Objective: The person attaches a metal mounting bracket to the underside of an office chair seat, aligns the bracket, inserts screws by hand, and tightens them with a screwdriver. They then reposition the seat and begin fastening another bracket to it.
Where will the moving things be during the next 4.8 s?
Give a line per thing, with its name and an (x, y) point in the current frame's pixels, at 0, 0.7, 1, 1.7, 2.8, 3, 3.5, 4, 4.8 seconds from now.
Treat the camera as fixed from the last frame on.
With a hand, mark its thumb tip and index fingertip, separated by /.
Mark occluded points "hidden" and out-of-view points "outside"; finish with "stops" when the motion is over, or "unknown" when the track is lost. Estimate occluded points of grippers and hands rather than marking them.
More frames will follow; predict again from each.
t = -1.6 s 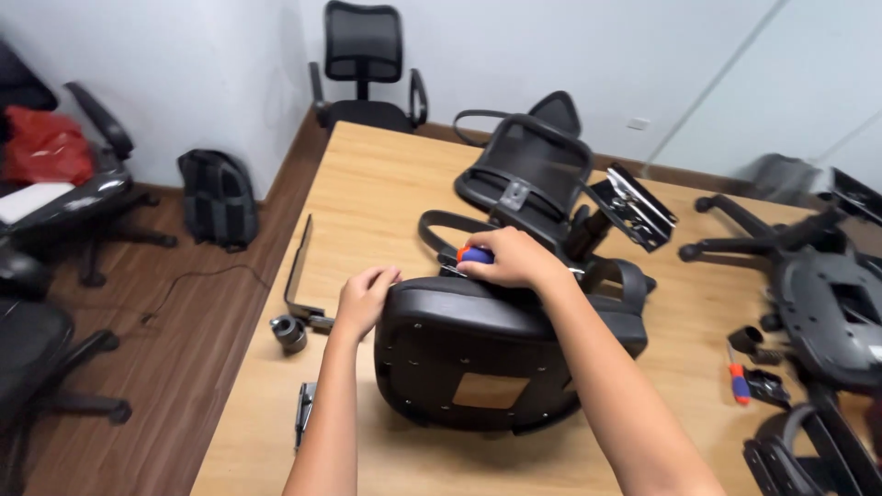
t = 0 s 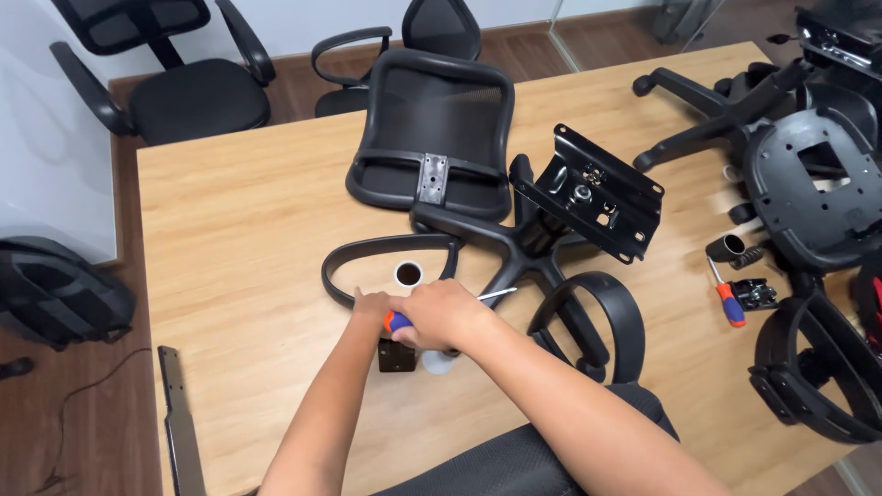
black padded chair seat: (537, 466) (537, 466) (537, 466) outside outside outside outside outside outside
blue and orange screwdriver: (418, 317) (421, 310) (414, 348) outside outside outside outside outside outside
black loop armrest with metal bracket: (391, 287) (351, 322) (307, 355) outside outside outside outside outside outside
left hand: (402, 327)/(400, 303) (389, 383)/(367, 355) (372, 408)/(340, 395) outside outside outside outside outside outside
right hand: (395, 342)/(399, 314) (393, 345)/(408, 312) (384, 397)/(394, 350) outside outside outside outside outside outside

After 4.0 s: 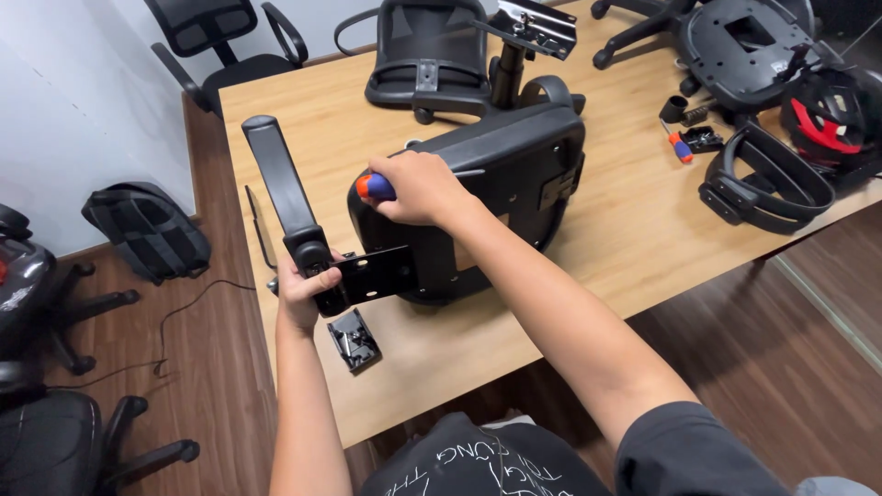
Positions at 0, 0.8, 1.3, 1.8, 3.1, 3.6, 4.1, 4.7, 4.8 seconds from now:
black padded chair seat: (471, 200) (493, 190) stops
blue and orange screwdriver: (390, 185) (523, 225) (520, 222) (464, 222) (290, 217) (272, 137) (300, 185) (310, 201) (316, 206)
black loop armrest with metal bracket: (302, 227) (416, 294) (419, 286) (366, 289) (277, 268) (257, 289) (283, 294) (283, 312) (281, 322)
left hand: (339, 274)/(338, 259) (427, 305)/(425, 297) (418, 307)/(438, 305) (365, 306)/(392, 302) (253, 226)/(295, 239) (228, 251)/(270, 237) (258, 261)/(295, 246) (278, 281)/(281, 266) (281, 285)/(279, 273)
right hand: (372, 203)/(381, 180) (496, 255)/(501, 247) (493, 252)/(498, 245) (438, 249)/(445, 243) (273, 261)/(274, 236) (246, 89)/(263, 121) (301, 127)/(300, 177) (317, 134)/(310, 179) (327, 137)/(319, 178)

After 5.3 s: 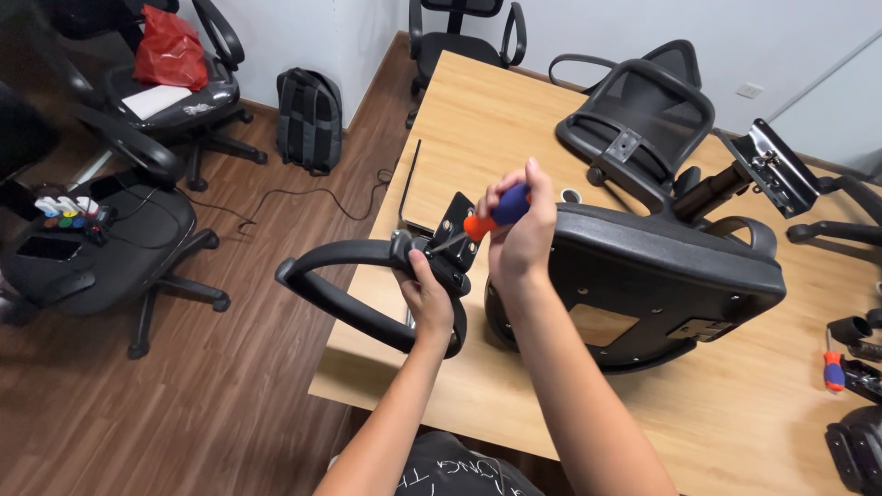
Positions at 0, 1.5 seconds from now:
blue and orange screwdriver: (498, 214) (476, 216)
left hand: (414, 253)/(405, 241) (428, 258)/(420, 252)
right hand: (536, 165)/(509, 191) (480, 189)/(484, 206)

